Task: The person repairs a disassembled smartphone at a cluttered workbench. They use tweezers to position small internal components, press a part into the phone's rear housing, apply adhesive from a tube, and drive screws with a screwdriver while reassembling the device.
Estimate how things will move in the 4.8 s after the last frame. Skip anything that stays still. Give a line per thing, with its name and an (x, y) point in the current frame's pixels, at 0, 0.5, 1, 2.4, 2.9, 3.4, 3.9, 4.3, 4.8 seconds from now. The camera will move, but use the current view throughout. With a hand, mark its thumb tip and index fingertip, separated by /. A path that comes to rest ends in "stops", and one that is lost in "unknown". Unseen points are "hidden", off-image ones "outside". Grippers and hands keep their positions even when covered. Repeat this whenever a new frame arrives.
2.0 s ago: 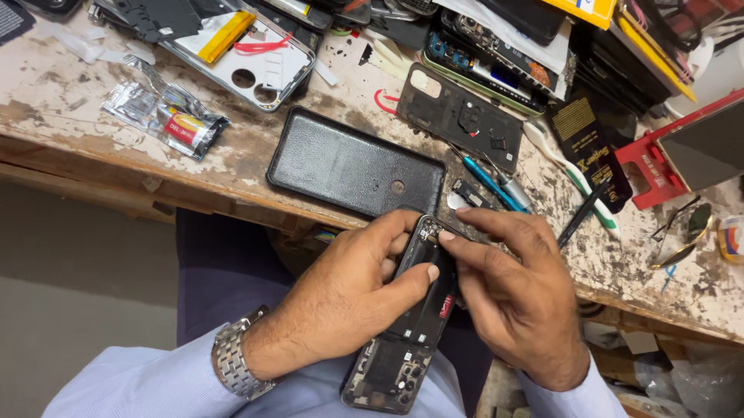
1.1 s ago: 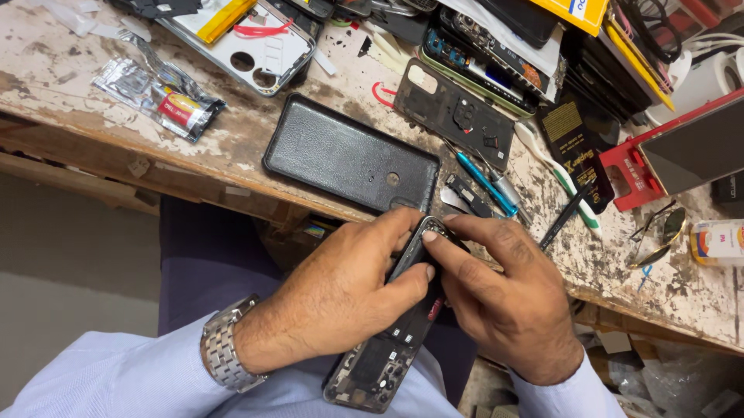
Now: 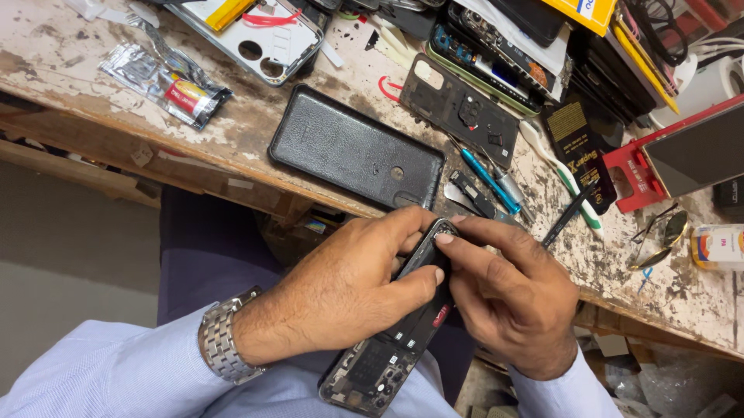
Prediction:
opened black smartphone: (398, 318) (399, 311) (390, 319) (369, 351) (345, 352) (332, 344) (332, 319) (263, 244) (302, 200)
small black speaker module: (472, 193) (472, 193) (472, 193) (472, 193) (472, 193) (472, 193) (472, 193) (472, 193) (463, 158)
left hand: (435, 277)/(431, 248) (436, 275)/(432, 244) (433, 280)/(424, 243) (427, 283)/(450, 250) (404, 279)/(411, 252) (396, 274)/(418, 240) (395, 197)/(407, 215) (267, 116)/(305, 119) (288, 90)/(319, 81)
right hand: (454, 261)/(447, 236) (460, 249)/(470, 223) (450, 243)/(460, 216) (430, 237)/(461, 205) (414, 233)/(459, 200) (415, 229)/(441, 192) (408, 205)/(433, 176) (519, 123)/(527, 108) (471, 151)/(491, 127)

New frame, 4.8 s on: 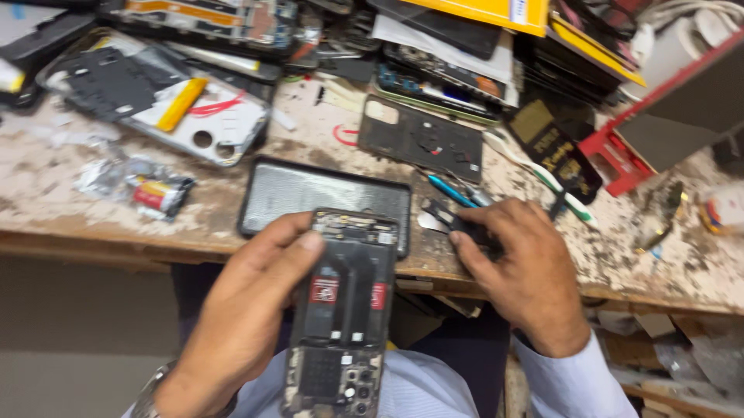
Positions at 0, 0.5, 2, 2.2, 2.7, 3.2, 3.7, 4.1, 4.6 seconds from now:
opened black smartphone: (341, 319) (359, 321) (393, 372) (406, 367) (401, 377) (396, 372) (388, 379) (384, 381) (388, 388)
small black speaker module: (456, 223) (467, 216) (515, 269) (466, 286) (455, 295) (451, 296) (448, 291) (445, 293) (458, 293)
left hand: (316, 245)/(334, 222) (355, 269)/(366, 238) (410, 315)/(399, 298) (419, 325)/(406, 302) (417, 338)/(402, 312) (412, 329)/(399, 300) (404, 326)/(391, 305) (398, 322)/(390, 309) (392, 327)/(394, 307)
right hand: (458, 238)/(469, 215) (466, 245)/(473, 216) (505, 310)/(505, 273) (454, 318)/(459, 285) (444, 325)/(444, 295) (433, 314)/(439, 289) (421, 316)/(422, 289) (420, 317)/(420, 289) (422, 314)/(427, 293)

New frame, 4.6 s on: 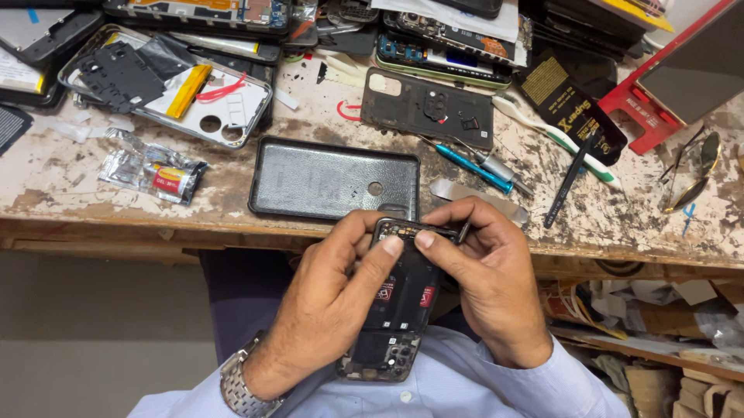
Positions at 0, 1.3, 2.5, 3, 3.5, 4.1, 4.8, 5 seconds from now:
opened black smartphone: (396, 302) (387, 299) (400, 306) (398, 324) (399, 342) (391, 341) (381, 337) (378, 332)
small black speaker module: (464, 231) (488, 191) (416, 225) (409, 233) (408, 240) (406, 242) (406, 240) (408, 235)
left hand: (395, 244)/(398, 232) (380, 228)/(397, 214) (397, 276)/(395, 236) (391, 285)/(392, 247) (394, 295)/(398, 258) (392, 293)/(393, 253) (372, 278)/(387, 254) (374, 274)/(386, 254)
right hand: (425, 239)/(429, 222) (483, 215)/(483, 185) (411, 258)/(420, 241) (409, 267)/(408, 240) (403, 273)/(403, 242) (405, 271)/(406, 247) (393, 268)/(397, 244) (395, 267)/(399, 245)

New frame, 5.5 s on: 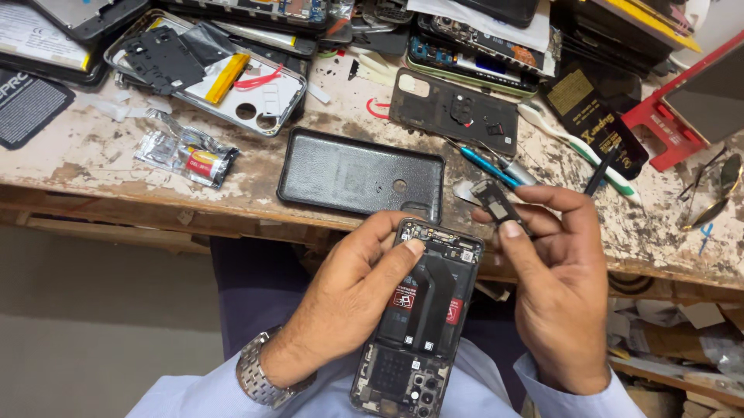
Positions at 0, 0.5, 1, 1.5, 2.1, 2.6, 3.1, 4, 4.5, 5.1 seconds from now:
opened black smartphone: (418, 323) (419, 323) (423, 326) (419, 335) (417, 329) (414, 342) (404, 350) (413, 333) (430, 340) (434, 352)
small black speaker module: (501, 210) (491, 211) (455, 231) (453, 242) (449, 243) (448, 251) (459, 264) (483, 235) (509, 220) hidden
left hand: (415, 246)/(432, 233) (430, 250)/(439, 236) (436, 272)/(437, 236) (432, 287)/(429, 249) (426, 288)/(422, 251) (418, 294)/(419, 258) (405, 278)/(422, 265) (409, 255)/(427, 248) (431, 266)/(448, 237) (445, 287)/(455, 237)
right hand: (510, 225)/(516, 199) (490, 230)/(488, 209) (451, 253)/(439, 219) (440, 261)/(435, 229) (437, 260)/(431, 229) (433, 265)/(427, 236) (430, 268)/(420, 237) (496, 264)/(502, 225) (528, 241)/(536, 210) (467, 292)/(467, 261)

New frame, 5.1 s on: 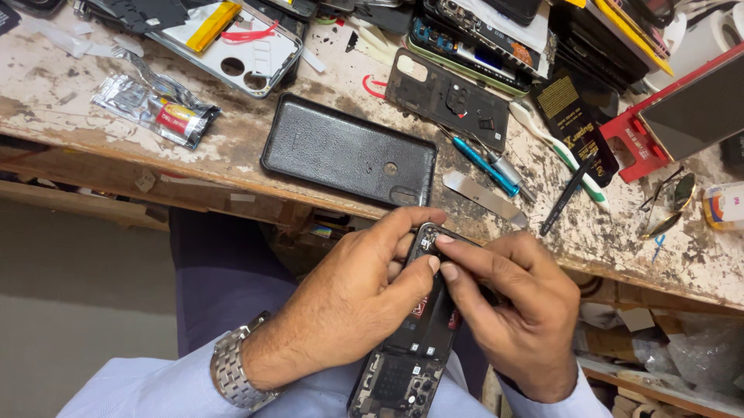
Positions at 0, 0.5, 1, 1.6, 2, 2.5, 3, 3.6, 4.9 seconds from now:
opened black smartphone: (414, 331) (418, 342) (407, 345) (406, 340) (405, 344) (392, 345) (384, 347) (382, 341) (372, 342)
small black speaker module: hidden hidden hidden (503, 264) (498, 264) (484, 271) (482, 273) (476, 271) (467, 276)
left hand: (432, 265)/(444, 218) (430, 273)/(444, 230) (421, 263)/(439, 224) (434, 273)/(438, 208) (435, 290)/(433, 205) (420, 298)/(421, 207) (409, 294)/(404, 206) (404, 293)/(398, 204) (385, 285)/(390, 206)
right hand: (450, 275)/(454, 242) (449, 279)/(449, 252) (446, 282)/(448, 259) (447, 273)/(445, 254) (444, 276)/(443, 260) (434, 279)/(435, 263) (422, 278)/(420, 262) (418, 278)/(416, 262) (407, 285)/(402, 262)

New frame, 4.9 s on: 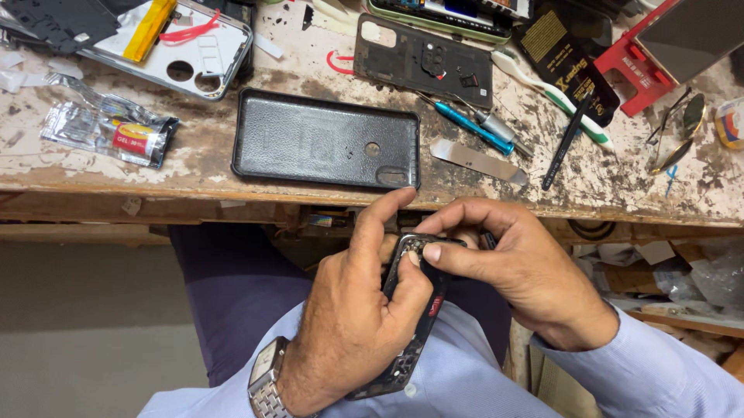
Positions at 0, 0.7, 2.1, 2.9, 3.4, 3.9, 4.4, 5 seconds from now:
opened black smartphone: (407, 318) (399, 310) (422, 272) (428, 266) (429, 273) (431, 282) (424, 291) (414, 288)
small black speaker module: (488, 240) (485, 235) (444, 190) (441, 195) (441, 208) (443, 220) (434, 223) (422, 219)
left hand: (411, 263)/(402, 185) (399, 248)/(398, 185) (405, 208)/(419, 173) (415, 195)/(431, 172) (415, 203)/(434, 183) (414, 234)/(431, 184) (408, 214)/(425, 199) (412, 221)/(420, 204)
right hand: (431, 258)/(422, 237) (435, 243)/(427, 220) (482, 207)/(477, 176) (471, 221)/(460, 194) (478, 217)/(465, 194) (480, 222)/(469, 204) (474, 227)/(464, 207) (465, 218)/(453, 208)

